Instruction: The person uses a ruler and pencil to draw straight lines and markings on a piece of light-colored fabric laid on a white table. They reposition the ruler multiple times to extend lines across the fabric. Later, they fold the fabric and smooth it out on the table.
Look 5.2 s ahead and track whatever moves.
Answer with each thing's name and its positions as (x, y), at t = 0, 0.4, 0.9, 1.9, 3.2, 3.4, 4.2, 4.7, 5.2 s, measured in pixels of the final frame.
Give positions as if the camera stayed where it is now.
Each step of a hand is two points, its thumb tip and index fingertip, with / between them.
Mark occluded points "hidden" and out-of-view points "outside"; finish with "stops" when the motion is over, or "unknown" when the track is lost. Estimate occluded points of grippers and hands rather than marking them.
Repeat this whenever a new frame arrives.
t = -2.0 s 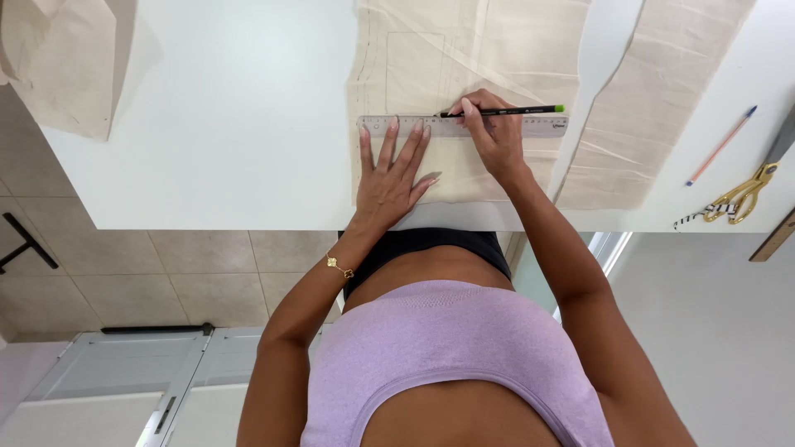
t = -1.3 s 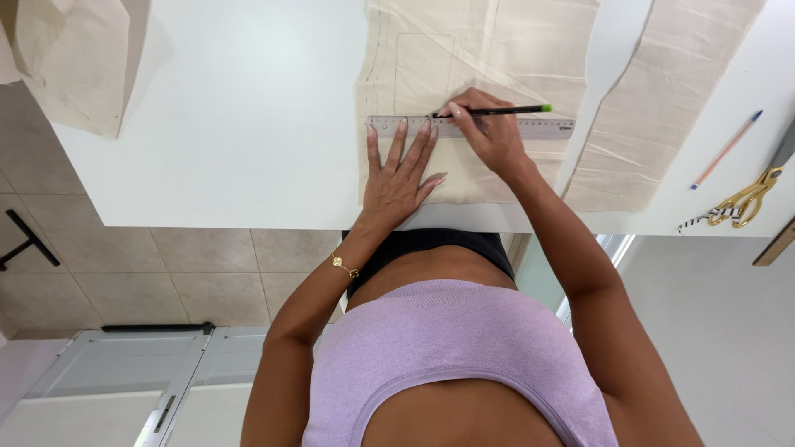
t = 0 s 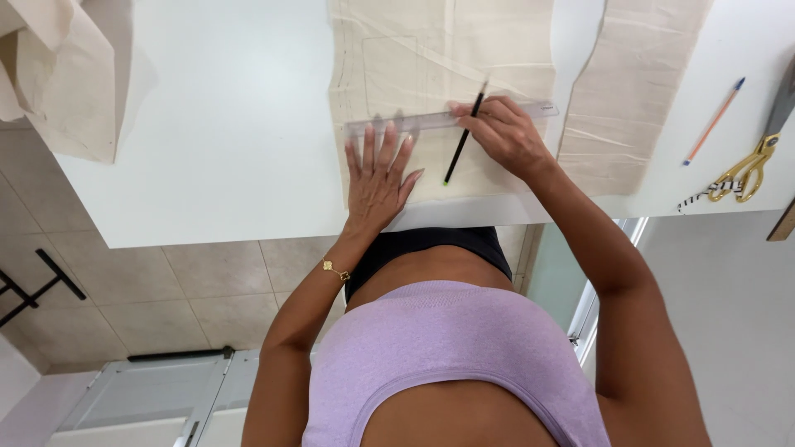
clear plastic ruler: (451, 119) (575, 121) (563, 115) (551, 115) stops
black pencil with green end: (466, 132) (598, 140) (577, 125) (543, 150) stops
left hand: (420, 169)/(413, 137) (416, 172)/(398, 129) (504, 175)/(510, 131) (502, 171)/(510, 130) (499, 172)/(503, 132) (499, 173)/(505, 133) (498, 174)/(511, 138) stops
right hand: (462, 117)/(458, 122) (583, 133)/(591, 126) (565, 126)/(572, 115) (519, 149)/(535, 139) (516, 157)/(535, 143) (517, 156)/(537, 144) (518, 154)/(537, 141) stops

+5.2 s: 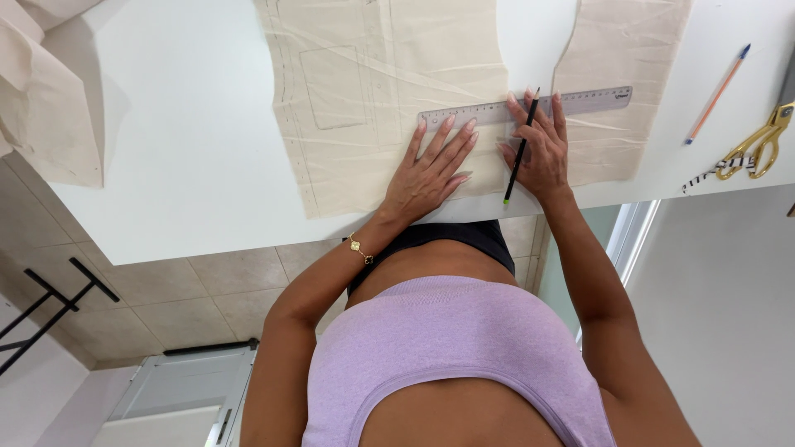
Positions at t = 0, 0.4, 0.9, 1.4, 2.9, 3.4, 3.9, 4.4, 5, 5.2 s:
black pencil with green end: (522, 145) (522, 147) (534, 146) (535, 148) (485, 96) (484, 98) (536, 97) stops
right hand: (492, 145)/(510, 135) (492, 147)/(510, 137) (521, 139)/(516, 119) (520, 131)/(519, 116) (445, 96)/(435, 107) (449, 98)/(439, 106) (500, 90)/(488, 104) stops

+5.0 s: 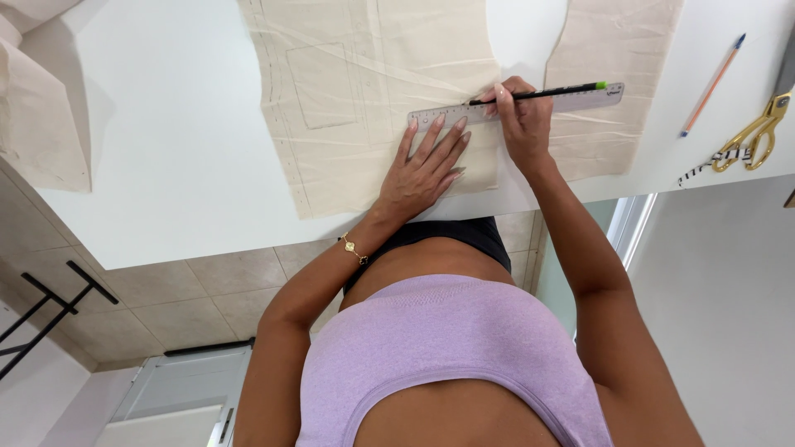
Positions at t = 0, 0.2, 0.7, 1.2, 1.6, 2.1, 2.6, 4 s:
clear plastic ruler: (515, 108) (515, 108) (515, 107) (516, 107) (515, 107) (504, 100) (463, 152) (473, 94)
black pencil with green end: (535, 94) (532, 95) (474, 101) (476, 101) (561, 126) (556, 117) (484, 207) (509, 119)
cream bodice fabric piece with pencil markings: (378, 86) (378, 86) (378, 86) (378, 86) (378, 86) (378, 86) (429, 98) (436, 75)
left hand: (463, 169)/(469, 134) (464, 170)/(469, 134) (465, 169)/(466, 136) (466, 169)/(465, 136) (462, 169)/(472, 134) (458, 161)/(465, 122) (386, 78)/(423, 52) (412, 122)/(417, 86)
right hand: (500, 85)/(484, 100) (497, 85)/(483, 100) (438, 99)/(430, 105) (440, 97)/(432, 105) (538, 110)/(535, 98) (540, 108)/(540, 102) (469, 200)/(478, 194) (492, 108)/(495, 112)

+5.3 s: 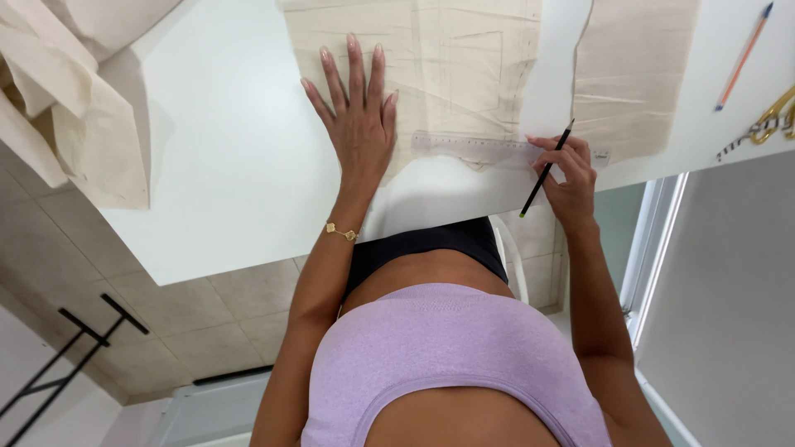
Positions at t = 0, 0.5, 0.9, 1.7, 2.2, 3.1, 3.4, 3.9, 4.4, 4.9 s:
clear plastic ruler: (511, 151) (505, 68) (487, 53) (493, 45) (495, 120) (486, 125) stops
black pencil with green end: (548, 168) (549, 84) (535, 65) (540, 56) (541, 134) (532, 135) (539, 131) (450, 108) (448, 108) (501, 95)
left hand: (394, 90)/(378, 50) (417, 136)/(411, 101) (428, 120)/(419, 77) (432, 116)/(423, 72) (428, 187)/(429, 148) stops
right hand: (534, 157)/(536, 166) (538, 75)/(538, 87) (527, 58)/(525, 68) (527, 47)/(530, 61) (520, 124)/(532, 135) (514, 127)/(523, 138) (513, 121)/(520, 119) (405, 118)/(408, 114) (404, 116)/(411, 116) (461, 85)/(459, 78)

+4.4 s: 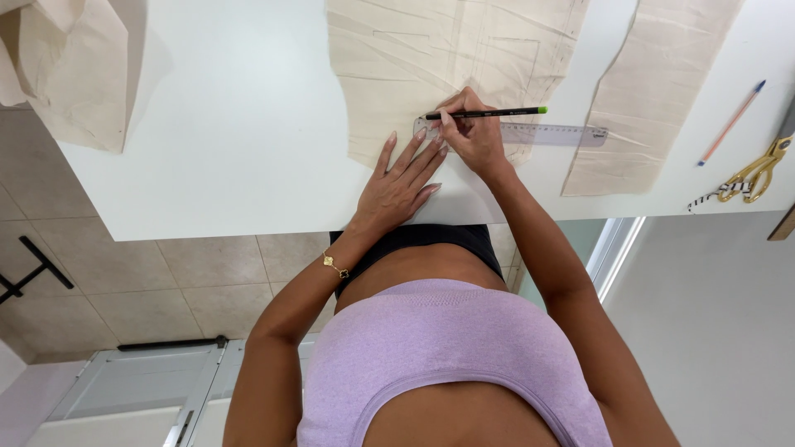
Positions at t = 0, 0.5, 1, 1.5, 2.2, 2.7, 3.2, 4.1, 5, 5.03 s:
clear plastic ruler: (511, 133) (515, 133) (523, 140) (544, 162) (512, 132) (506, 131) stops
black pencil with green end: (483, 113) (541, 112) (557, 164) (579, 195) (550, 146) (544, 142) (543, 141) (548, 112) (479, 110) (476, 110)
cream bodice fabric piece with pencil markings: (451, 52) (451, 52) (451, 50) (422, 86) (415, 75) stops
left hand: (440, 184)/(449, 150) (443, 184)/(450, 148) (438, 49)/(467, 24) (382, 156)/(390, 103) (432, 166)/(449, 142) (447, 176)/(447, 135) stops
right hand: (437, 111)/(443, 113) (505, 93)/(504, 86) (560, 142)/(552, 159) (566, 178)/(578, 193) (523, 146)/(544, 144) (519, 139)/(535, 140) (520, 136)/(536, 141) (518, 101)/(499, 115) (443, 104)/(434, 113) (441, 104)/(432, 114)

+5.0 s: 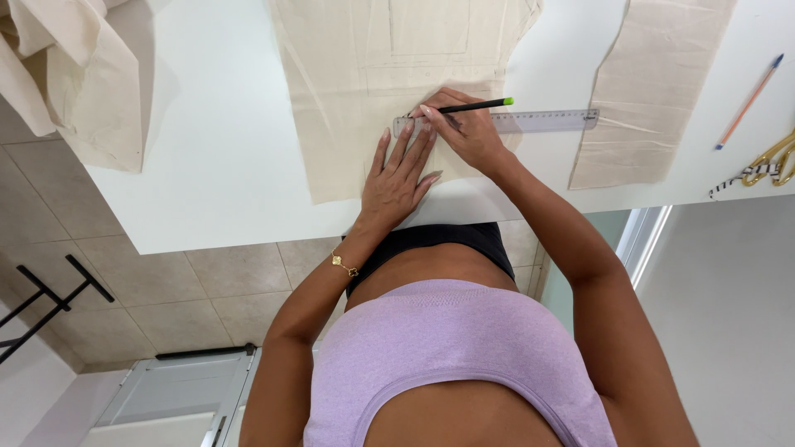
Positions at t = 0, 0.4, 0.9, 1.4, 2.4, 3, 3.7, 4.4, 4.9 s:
clear plastic ruler: (496, 123) (497, 121) (500, 125) (560, 115) (552, 43) (556, 47) (514, 55) (492, 52) (489, 49)
black pencil with green end: (460, 108) (465, 106) (542, 148) (619, 152) (596, 49) (597, 50) (552, 64) (535, 55) (592, 65)
left hand: (440, 173)/(437, 135) (441, 172)/(438, 133) (443, 175)/(441, 137) (429, 45)/(456, 17) (438, 100)/(430, 59) (479, 110)/(470, 60) (446, 117)/(439, 75) (439, 112)/(424, 69) (436, 112)/(420, 70)
right hand: (424, 105)/(417, 115) (426, 104)/(424, 114) (535, 135)/(530, 135) (608, 128)/(607, 123) (564, 55)/(581, 26) (564, 56)/(580, 29) (522, 69)/(536, 42) (507, 57)/(515, 34) (575, 48)/(579, 44)

